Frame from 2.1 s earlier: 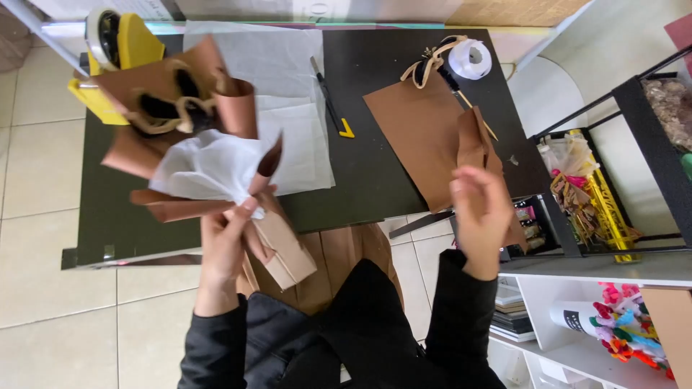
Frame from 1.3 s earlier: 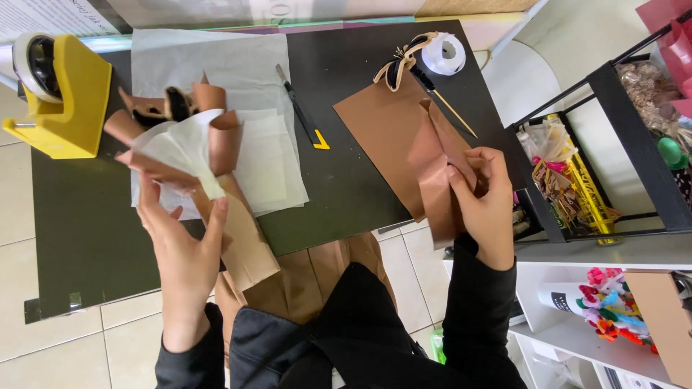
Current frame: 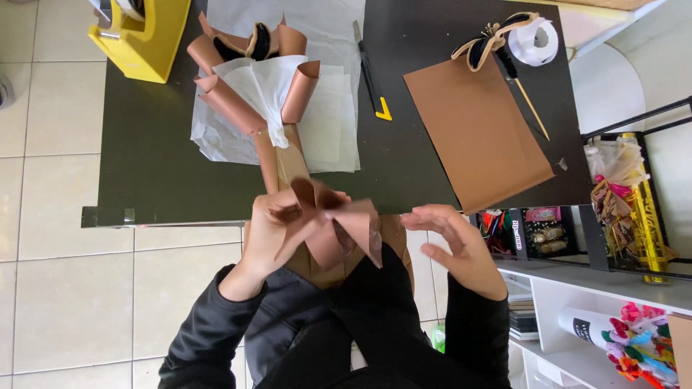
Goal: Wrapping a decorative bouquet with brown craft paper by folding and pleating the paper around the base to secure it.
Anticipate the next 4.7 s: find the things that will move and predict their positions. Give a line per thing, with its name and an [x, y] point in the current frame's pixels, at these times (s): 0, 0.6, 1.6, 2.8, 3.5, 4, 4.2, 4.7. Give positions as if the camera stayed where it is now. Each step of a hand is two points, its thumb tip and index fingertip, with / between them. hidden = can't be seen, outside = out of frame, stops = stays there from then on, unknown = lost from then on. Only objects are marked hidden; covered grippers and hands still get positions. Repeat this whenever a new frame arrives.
pleated brown wrapping paper: [335, 225] [311, 171] [285, 166] [302, 182] [286, 198] [305, 192] [327, 212] [328, 255]
left hand: [342, 210]/[343, 212] [307, 144]/[287, 125] [276, 136]/[267, 134] [295, 171]/[290, 171] [272, 173]/[271, 170] [300, 181]/[290, 183] [330, 189]/[320, 198] [319, 217]/[321, 205]
right hand: [420, 246]/[413, 210] [383, 244]/[406, 220] [382, 256]/[411, 238] [351, 258]/[358, 258] [365, 258]/[361, 257] [393, 223]/[396, 195] [341, 202]/[342, 178] [333, 214]/[336, 207]

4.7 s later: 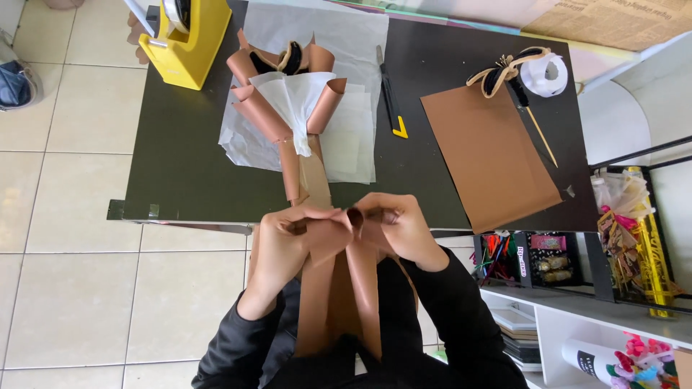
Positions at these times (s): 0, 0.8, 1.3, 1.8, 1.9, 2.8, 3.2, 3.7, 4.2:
black flower bouquet in brown and white wrapping: [292, 106] [302, 96] [326, 128] [326, 265] [327, 235] [389, 152] [371, 166] [342, 163] [344, 169]
pleated brown wrapping paper: [341, 259] [286, 183] [322, 226] [341, 345] [342, 317] [342, 228] [329, 232] [318, 224] [319, 219]
left hand: [334, 222]/[337, 212] [283, 148]/[279, 150] [317, 201]/[311, 172] [301, 259]/[283, 248] [314, 255]/[292, 248] [306, 224]/[296, 228] [316, 213]/[318, 209] [312, 217]/[310, 199] [328, 217]/[308, 196]
right hand: [347, 222]/[350, 215] [294, 144]/[333, 142] [334, 170]/[371, 155] [374, 232]/[400, 211] [364, 225]/[389, 203] [360, 181]/[365, 159] [340, 204]/[352, 211] [317, 217]/[314, 217] [337, 221]/[334, 212]

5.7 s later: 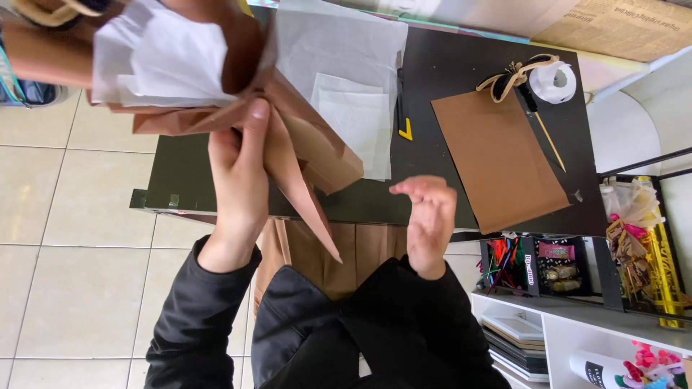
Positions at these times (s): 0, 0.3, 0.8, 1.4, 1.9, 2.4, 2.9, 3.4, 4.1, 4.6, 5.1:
black flower bouquet in brown and white wrapping: [184, 65] [187, 46] [246, 36] [403, 99] [399, 117] [422, 130] [417, 136] [406, 142] [419, 164] [399, 172] [367, 143]
pleated brown wrapping paper: [265, 135] [280, 119] [316, 119] [377, 189] [369, 198] [363, 216] [354, 204] [348, 201] [354, 216] [353, 229] [352, 220]
left hand: [258, 105]/[260, 96] [256, 79]/[265, 64] [299, 78]/[320, 86] [381, 163]/[368, 132] [366, 185]/[363, 151] [372, 182]/[327, 178] [358, 174]/[353, 176] [347, 185]/[344, 188] [364, 210]/[349, 209] [360, 216]/[339, 205] [351, 192]/[329, 192]
right hand: [411, 222]/[416, 189] [353, 207]/[363, 208] [353, 194]/[369, 186] [393, 168]/[405, 127] [389, 183]/[388, 169] [393, 188]/[390, 171] [389, 188]/[390, 168] [378, 194]/[384, 171] [380, 199]/[379, 179] [379, 191]/[377, 173] [367, 199]/[368, 186]

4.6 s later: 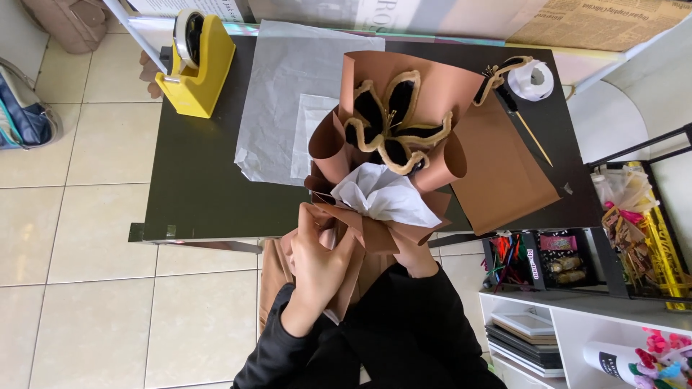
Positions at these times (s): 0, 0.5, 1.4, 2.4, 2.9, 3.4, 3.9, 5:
black flower bouquet in brown and white wrapping: [387, 184] [353, 158] [383, 161] [384, 168] [375, 157] [377, 150] [376, 152] [372, 162]
pleated brown wrapping paper: [348, 243] [346, 234] [343, 236] [334, 237] [338, 231] [341, 243] [290, 250] [341, 242]
left hand: [353, 230]/[332, 221] [343, 207]/[321, 209] [335, 210]/[333, 207] [323, 219]/[325, 219] [328, 215]/[328, 219] [347, 213]/[334, 203] [327, 232]/[319, 225] [336, 187]/[334, 189]
right hand: [370, 203]/[366, 186] [359, 213]/[359, 199] [379, 212]/[374, 214] [379, 221]/[385, 193] [381, 210]/[383, 186] [384, 200]/[375, 186] [387, 194]/[376, 189] [383, 206]/[377, 200]

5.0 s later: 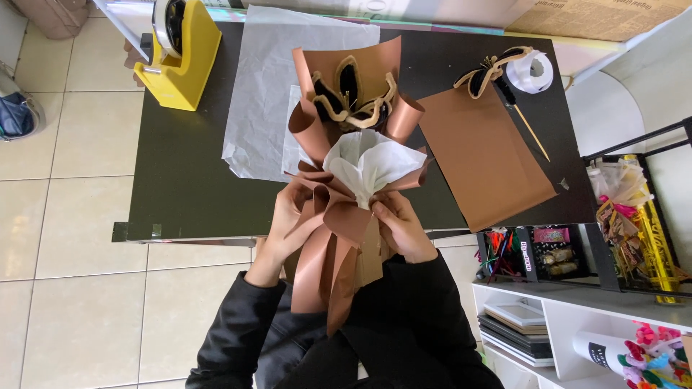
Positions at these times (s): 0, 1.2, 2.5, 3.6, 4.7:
black flower bouquet in brown and white wrapping: [365, 157] [370, 173] [379, 179] [378, 174] [386, 172]
pleated brown wrapping paper: [333, 243] [343, 271] [345, 282] stops
left hand: [328, 186]/[326, 187] [345, 222]/[343, 210] [335, 230]/[341, 208] [330, 223]/[334, 211] [327, 210]/[305, 214]
right hand: [377, 202]/[371, 196] [349, 221]/[357, 211] [361, 232]/[359, 200] [357, 229]/[356, 193] [364, 220]/[361, 184]

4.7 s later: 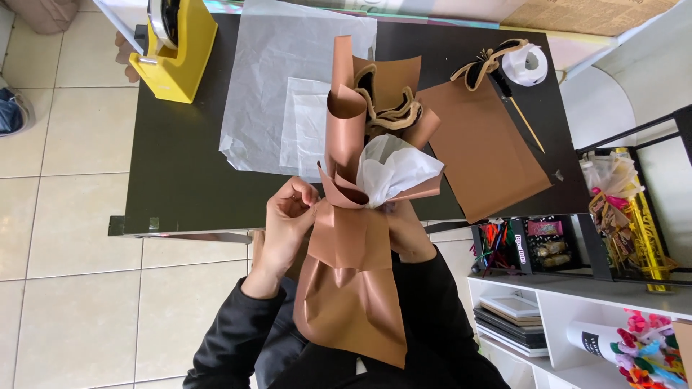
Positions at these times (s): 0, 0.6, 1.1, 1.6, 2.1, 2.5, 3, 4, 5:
black flower bouquet in brown and white wrapping: [385, 162] [381, 156] [372, 163] [357, 161] [350, 166] [362, 146] [380, 129] [388, 92] [350, 78]
pleated brown wrapping paper: [350, 272] [333, 256] [320, 254] [310, 236] [309, 235] [317, 219] [323, 215] [307, 163] [317, 162]
left hand: [326, 200]/[305, 204] [324, 225]/[326, 215] [298, 229]/[300, 247] [313, 211]/[313, 211] [317, 211]/[312, 211] [316, 189]/[314, 192] [326, 173]/[321, 178] [318, 153]/[314, 127] [323, 147]/[294, 130]
right hand: [364, 211]/[361, 175] [359, 206]/[362, 175] [345, 215]/[351, 199] [339, 213]/[352, 198] [337, 218]/[358, 197] [342, 205]/[350, 193] [369, 217]/[372, 182] [366, 111]/[370, 121] [368, 143]/[371, 148]

